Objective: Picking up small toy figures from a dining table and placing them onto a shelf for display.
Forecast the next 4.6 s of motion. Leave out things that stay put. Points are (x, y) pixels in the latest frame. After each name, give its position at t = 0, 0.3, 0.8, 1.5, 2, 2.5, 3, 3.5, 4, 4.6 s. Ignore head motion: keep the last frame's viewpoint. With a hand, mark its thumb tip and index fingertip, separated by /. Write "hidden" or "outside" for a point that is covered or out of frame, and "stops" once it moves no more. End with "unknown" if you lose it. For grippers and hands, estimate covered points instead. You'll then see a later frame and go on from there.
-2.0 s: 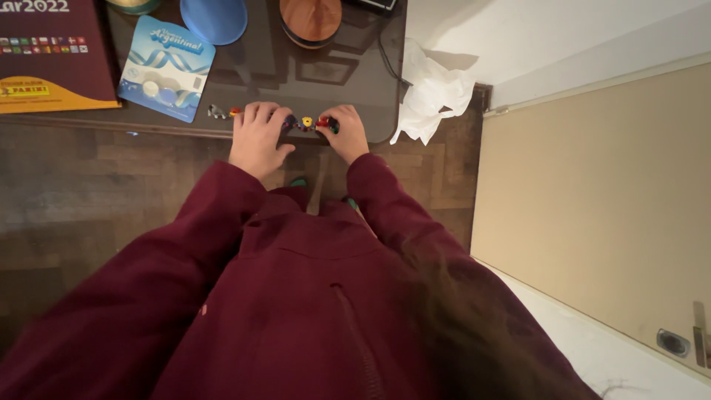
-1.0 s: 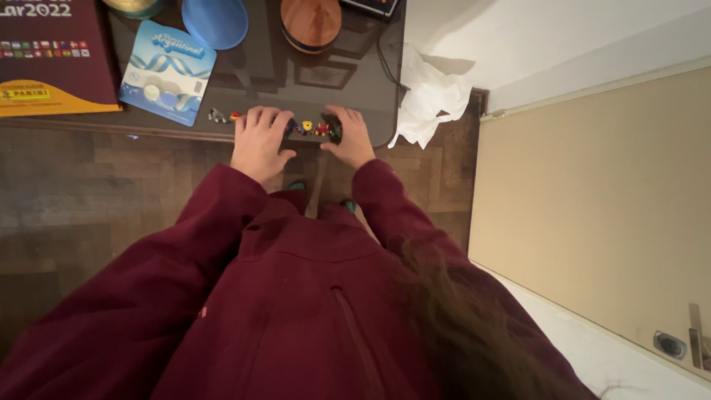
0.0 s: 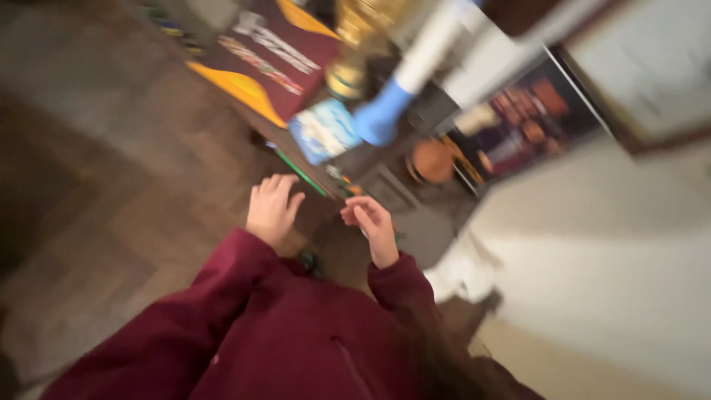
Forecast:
left hand: (302, 196)/(296, 180) (190, 232)/(178, 227) outside outside outside outside outside outside outside outside
right hand: (356, 208)/(349, 203) (253, 204)/(246, 207) outside outside outside outside outside outside outside outside

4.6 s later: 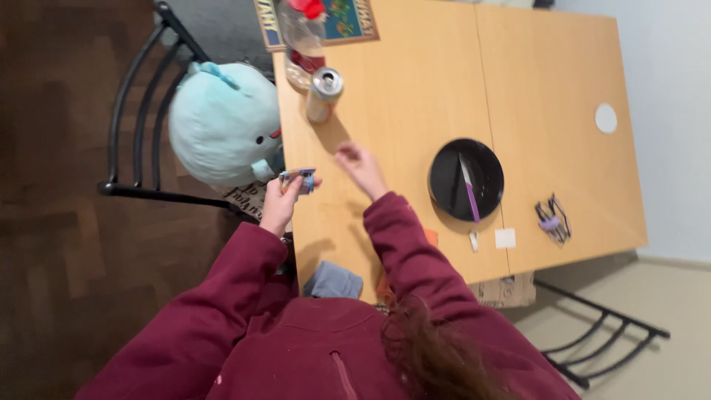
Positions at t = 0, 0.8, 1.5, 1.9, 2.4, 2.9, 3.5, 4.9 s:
blue printed wrappers: (299, 180) (243, 203) (113, 367) outside outside outside outside outside
Schneider beer can: (323, 97) (320, 103) (91, 275) outside outside outside outside outside
left hand: (300, 176)/(311, 171) (255, 196)/(261, 192) (114, 326)/(141, 301) outside outside outside outside outside
right hand: (337, 157)/(338, 149) (313, 112)/(330, 79) (82, 237)/outside outside outside outside outside outside

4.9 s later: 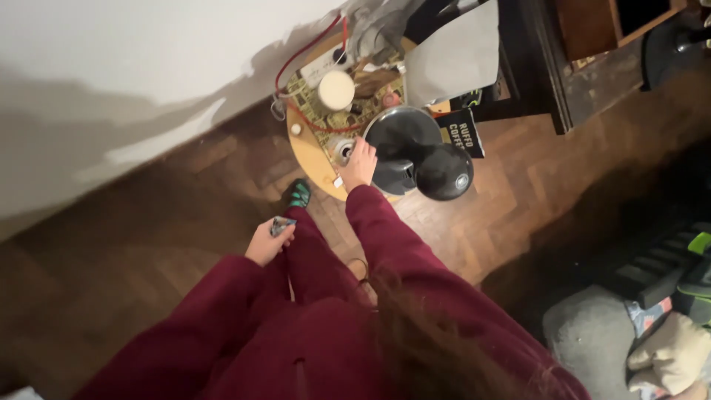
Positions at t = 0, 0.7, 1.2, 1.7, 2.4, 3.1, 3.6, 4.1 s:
blue printed wrappers: (282, 226) (283, 182) (322, 165) (375, 190) (482, 348) outside outside outside
left hand: (292, 227)/(293, 226) (291, 186)/(291, 189) (324, 159)/(329, 169) (363, 165)/(361, 163) (484, 326)/(483, 335) outside outside outside
right hand: (334, 165)/(356, 136) (336, 160)/(367, 126) (333, 154)/(318, 144) (386, 184)/(380, 176) (501, 383)/(500, 361) outside outside outside

